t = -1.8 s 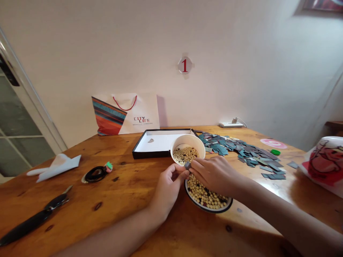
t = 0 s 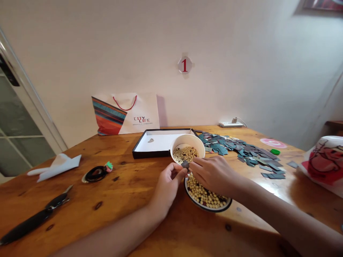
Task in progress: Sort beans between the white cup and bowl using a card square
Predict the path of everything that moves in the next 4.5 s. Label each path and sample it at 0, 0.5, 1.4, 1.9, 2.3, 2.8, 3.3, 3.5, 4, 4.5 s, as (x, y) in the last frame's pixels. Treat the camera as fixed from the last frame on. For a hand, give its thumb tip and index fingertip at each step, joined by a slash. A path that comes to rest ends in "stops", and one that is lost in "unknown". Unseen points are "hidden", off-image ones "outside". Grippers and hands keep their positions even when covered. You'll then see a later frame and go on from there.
right hand: (194, 170)/(197, 173) (193, 171)/(197, 173) (193, 171)/(197, 174) (192, 171)/(196, 173) (192, 170)/(197, 173) (193, 171)/(197, 173) (197, 168)/(200, 172) (204, 166)/(208, 172) (191, 156)/(191, 158) (182, 162)/(183, 160)

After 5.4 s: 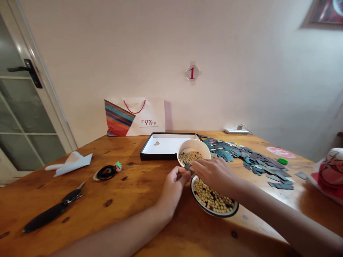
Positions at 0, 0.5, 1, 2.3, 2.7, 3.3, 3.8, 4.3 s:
left hand: (193, 171)/(190, 175) (196, 173)/(192, 176) (196, 173)/(192, 177) (196, 172)/(192, 176) (195, 171)/(192, 175) (197, 172)/(195, 175) (200, 175)/(197, 178) (200, 175)/(196, 178)

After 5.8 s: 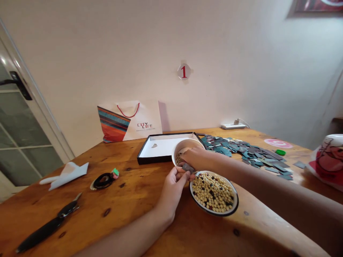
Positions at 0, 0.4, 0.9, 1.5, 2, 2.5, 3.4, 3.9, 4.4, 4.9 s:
small dark gray card square: (188, 168) (188, 168) (189, 169) (189, 168) (190, 168) (189, 168) (189, 168) (192, 170) (197, 173) (195, 180)
right hand: (186, 165)/(186, 163) (187, 159)/(189, 161) (197, 165)/(203, 171) (196, 171)/(199, 176) (195, 170)/(199, 175) (194, 172)/(198, 177) (195, 174)/(200, 179) (198, 161)/(204, 171) (200, 162)/(195, 169) (199, 167)/(200, 177)

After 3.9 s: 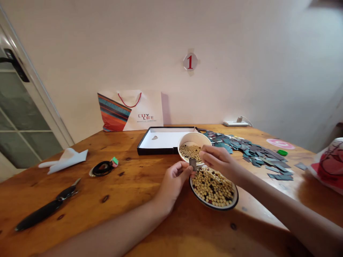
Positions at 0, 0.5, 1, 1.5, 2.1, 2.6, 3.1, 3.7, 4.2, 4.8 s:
small dark gray card square: (193, 163) (198, 167) (196, 174) (192, 179) (179, 197) (179, 197) (179, 197) (172, 191) (180, 111) (195, 130)
left hand: (195, 167)/(195, 170) (197, 169)/(191, 165) (191, 165)/(186, 165) (192, 165)/(188, 164) (190, 163)/(191, 165) (187, 165)/(188, 167) (174, 205)/(183, 194) (170, 197)/(176, 189) (181, 114)/(178, 110) (193, 135)/(194, 131)
right hand: (200, 155)/(206, 165) (203, 156)/(197, 163) (201, 161)/(201, 171) (198, 170)/(199, 178) (200, 164)/(202, 169) (204, 161)/(207, 159) (209, 156)/(209, 160) (203, 150)/(203, 153) (199, 149)/(200, 152) (197, 147)/(195, 152)

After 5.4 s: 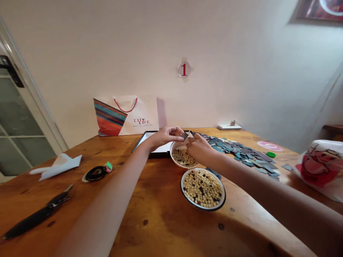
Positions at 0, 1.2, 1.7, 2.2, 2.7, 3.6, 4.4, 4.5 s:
small dark gray card square: (184, 136) (183, 137) (184, 155) (180, 157) (178, 159) (82, 140) (170, 173) (191, 197)
left hand: (184, 140)/(185, 136) (186, 143)/(183, 142) (187, 160)/(184, 161) (184, 162)/(182, 163) (181, 164)/(180, 164) (91, 139)/(89, 141) (174, 182)/(168, 184) (194, 202)/(188, 205)
right hand: (190, 151)/(191, 154) (202, 151)/(200, 149) (194, 163)/(192, 160) (194, 161)/(194, 160) (193, 161)/(193, 162) (118, 189)/(115, 184) (233, 194)/(235, 185) (241, 211)/(243, 201)

